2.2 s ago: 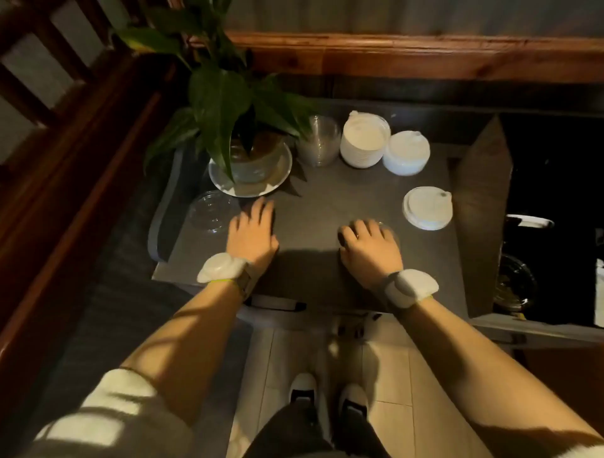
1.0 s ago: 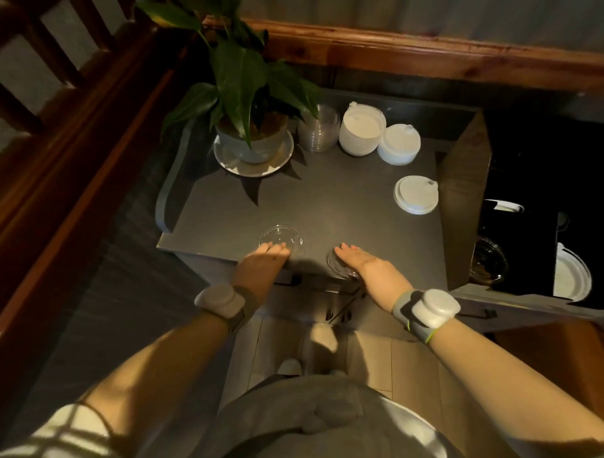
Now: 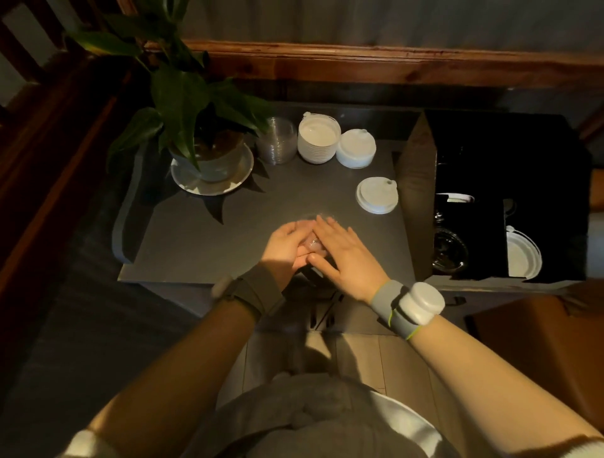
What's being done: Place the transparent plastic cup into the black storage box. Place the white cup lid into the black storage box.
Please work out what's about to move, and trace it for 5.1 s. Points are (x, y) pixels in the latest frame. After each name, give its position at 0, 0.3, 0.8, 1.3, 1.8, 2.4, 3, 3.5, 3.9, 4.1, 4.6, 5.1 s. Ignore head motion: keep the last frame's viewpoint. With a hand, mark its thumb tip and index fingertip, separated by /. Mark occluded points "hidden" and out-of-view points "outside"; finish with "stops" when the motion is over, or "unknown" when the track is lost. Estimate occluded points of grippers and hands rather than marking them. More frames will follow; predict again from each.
clear plastic lid: (310, 241) (352, 224) (473, 226) (457, 235) (458, 256) stops
clear plastic lid: (315, 240) (351, 224) (471, 226) (455, 235) (456, 257) stops
white cup lid: (377, 195) (377, 195) (377, 195) (377, 195) (377, 195) (377, 195) (372, 194) (369, 196) (367, 196) (367, 182) (399, 153) (402, 155)
left hand: (308, 225)/(317, 223) (345, 222)/(356, 215) (441, 230)/(441, 224) (451, 237)/(424, 217) (447, 242)/(439, 242) (436, 199)/(447, 187) (360, 159)/(366, 137) (355, 169)/(365, 147) (357, 166)/(364, 147) (360, 158)/(366, 140) (415, 113)/(426, 124) (409, 140)/(413, 131)
right hand: (308, 256)/(311, 222) (378, 227)/(389, 205) (489, 242)/(499, 229) (470, 256)/(477, 248) (467, 271)/(461, 262) (464, 221)/(461, 209) (365, 192)/(376, 175) (358, 211)/(368, 179) (356, 209)/(372, 175) (357, 190)/(377, 160) (383, 164)/(413, 126) (444, 203)/(451, 191)

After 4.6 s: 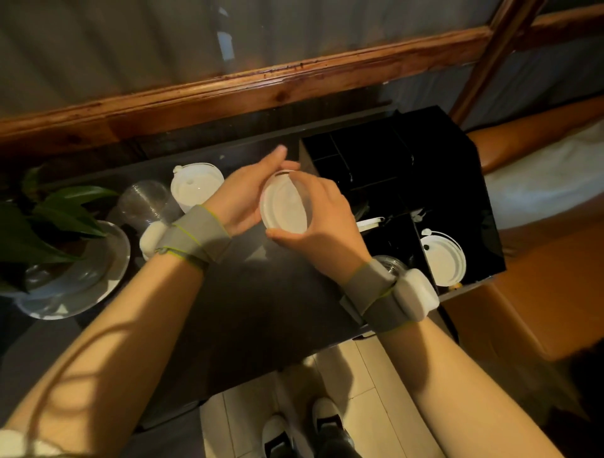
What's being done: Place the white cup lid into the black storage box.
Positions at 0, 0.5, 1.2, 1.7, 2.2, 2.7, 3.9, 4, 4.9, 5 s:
white cup lid: (286, 204) (293, 202) (311, 227) (348, 273) (356, 275) (369, 294) (365, 287) (379, 292) (492, 287) (502, 255)
white cup lid: (370, 224) (357, 227) (373, 216) (377, 259) (390, 251) (378, 280) (364, 285) (379, 289) (490, 286) (501, 255)
left hand: (285, 159)/(302, 167) (291, 189)/(295, 171) (311, 205)/(313, 189) (356, 242)/(362, 226) (339, 247)/(355, 232) (345, 258)/(373, 256) (356, 270)/(366, 249) (364, 271)/(372, 255) (413, 257)/(430, 259) (363, 241)/(379, 235)
right hand: (267, 230)/(289, 172) (356, 237)/(360, 217) (400, 172)/(386, 193) (352, 192)/(353, 205) (408, 244)/(401, 221) (384, 253)/(374, 234) (385, 287)/(365, 268) (395, 288)/(375, 264) (501, 310)/(482, 246) (474, 280)/(499, 229)

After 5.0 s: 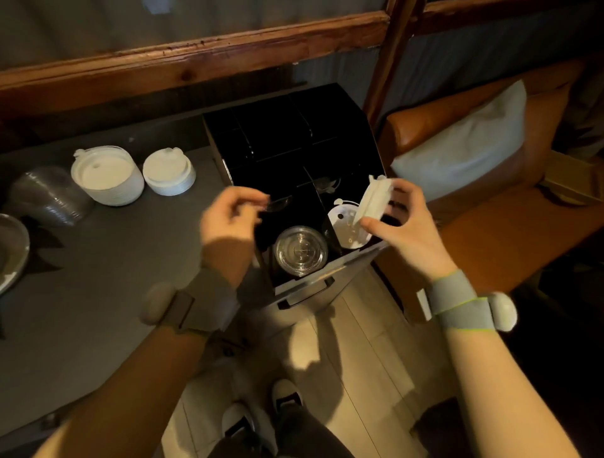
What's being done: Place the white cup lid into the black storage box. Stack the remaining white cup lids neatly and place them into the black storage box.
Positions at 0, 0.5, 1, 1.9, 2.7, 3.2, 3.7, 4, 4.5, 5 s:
white cup lid: (373, 207) (346, 220) (342, 221) (342, 216) (348, 217) stops
white cup lid: (373, 207) (346, 220) (342, 221) (342, 216) (348, 217) stops
tall stack of white lids: (108, 175) (108, 175) (108, 175) (108, 175) (108, 175) (112, 170) (120, 175) (129, 193) (119, 259) (132, 268)
short stack of white lids: (169, 171) (169, 171) (169, 171) (169, 171) (169, 171) (163, 171) (169, 170) (179, 187) (179, 251) (182, 254)
left hand: (253, 205)/(266, 197) (226, 271)/(213, 245) (228, 274)/(214, 247) (230, 274)/(215, 246) (142, 211)/(121, 178) (143, 184)/(117, 142) (149, 192)/(128, 149) (153, 208)/(135, 167) (134, 236)/(101, 229) (124, 261)/(110, 264)
right hand: (351, 231)/(379, 187) (348, 240)/(339, 193) (350, 244)/(326, 199) (337, 231)/(351, 189) (217, 163)/(212, 150) (153, 200)/(178, 147) (157, 192)/(179, 149) (164, 210)/(191, 165) (163, 272)/(184, 221) (165, 283)/(182, 226)

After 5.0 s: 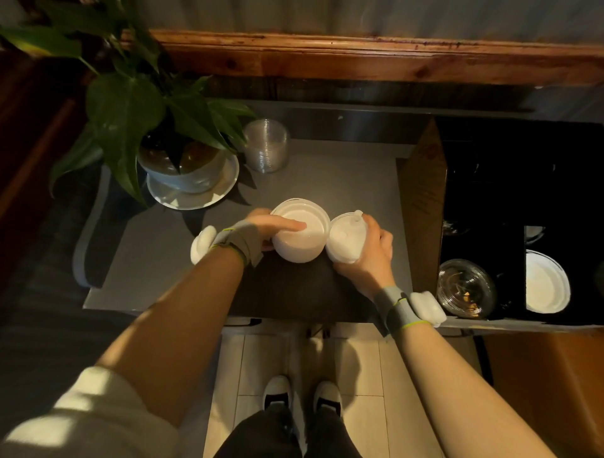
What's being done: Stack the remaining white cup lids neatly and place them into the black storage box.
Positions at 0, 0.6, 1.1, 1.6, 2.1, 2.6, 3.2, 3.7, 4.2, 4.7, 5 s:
tall stack of white lids: (300, 229) (303, 236) (317, 239) (317, 250) (314, 253) (299, 272) (299, 271) (303, 267) (321, 260) (393, 232) (417, 250)
short stack of white lids: (348, 237) (359, 223) (355, 218) (341, 227) (333, 243) (314, 276) (314, 274) (344, 261) (359, 260) (351, 212) (393, 225)
left hand: (307, 223)/(285, 218) (302, 228)/(288, 216) (319, 232)/(314, 225) (308, 217)/(320, 222) (312, 221)/(320, 224) (304, 239)/(317, 246) (300, 229)/(313, 241) (315, 231)/(318, 230) (325, 234)/(310, 216) (341, 195)/(351, 190) (396, 205)/(401, 198)
right hand: (327, 257)/(359, 213) (350, 247)/(365, 192) (352, 229)/(382, 180) (330, 250)/(333, 198) (312, 280)/(328, 185) (307, 318)/(290, 235) (308, 313)/(287, 232) (323, 282)/(332, 211) (341, 277)/(348, 205) (439, 209)/(384, 188) (467, 228)/(439, 213)

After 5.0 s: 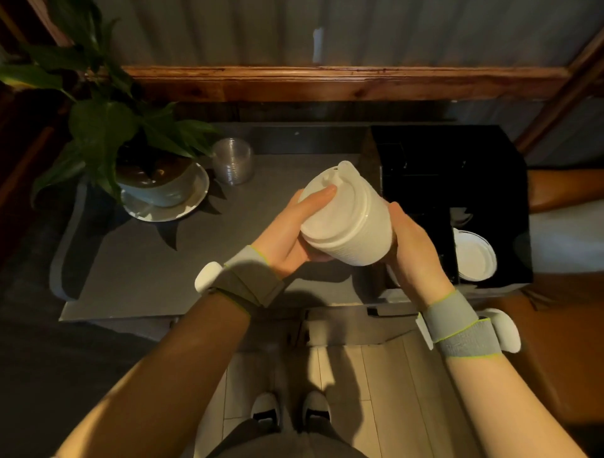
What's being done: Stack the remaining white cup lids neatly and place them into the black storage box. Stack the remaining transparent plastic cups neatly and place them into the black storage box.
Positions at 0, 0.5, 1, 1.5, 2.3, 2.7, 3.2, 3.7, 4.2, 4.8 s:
tall stack of white lids: (357, 227) (472, 225) (510, 215) (524, 220) (512, 235) (503, 241) stops
short stack of white lids: (336, 209) (491, 224) (525, 214) (561, 209) (497, 256) (490, 262) (487, 264) (491, 264) (478, 260) (478, 260)
left hand: (332, 189)/(339, 185) (488, 211)/(454, 190) (516, 203)/(485, 186) (549, 198)/(505, 199) (499, 226)/(479, 215) (497, 232)/(473, 211) (495, 233)/(467, 210) (490, 233)/(469, 206) (443, 193)/(446, 162) (268, 172)/(258, 152)
right hand: (391, 204)/(372, 197) (509, 225)/(484, 209) (512, 226)/(544, 204) (523, 231)/(553, 200) (517, 245)/(517, 220) (504, 248)/(515, 233) (503, 243)/(519, 232) (507, 240)/(526, 223) (487, 194)/(489, 176) (292, 153)/(293, 137)

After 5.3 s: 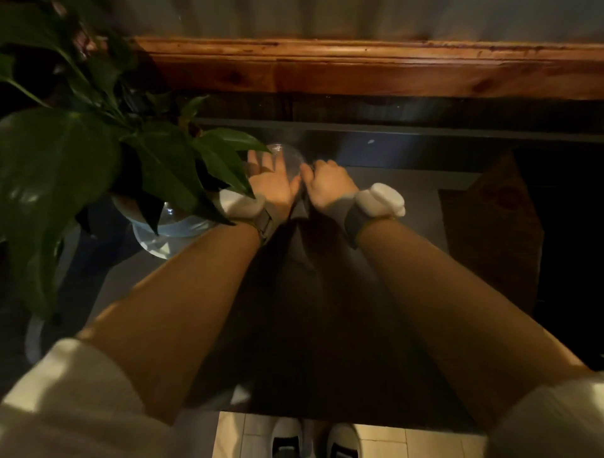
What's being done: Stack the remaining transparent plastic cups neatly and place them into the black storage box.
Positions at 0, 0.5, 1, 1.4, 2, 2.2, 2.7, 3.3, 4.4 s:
stack of clear plastic lids: (282, 170) (283, 186) (293, 225) (304, 254) (423, 300) (538, 329) outside (592, 389) outside
left hand: (294, 179)/(272, 148) (295, 199)/(275, 167) (303, 245)/(282, 201) (309, 278)/(290, 224) (418, 256)/(450, 277) (529, 303)/(527, 288) outside/(595, 336) (556, 339)/(525, 313) outside
right hand: (305, 167)/(312, 169) (274, 166)/(291, 178) (283, 204)/(291, 212) (296, 234)/(301, 245) (427, 350)/(417, 296) (529, 390)/(528, 329) outside (601, 436)/(574, 369) outside

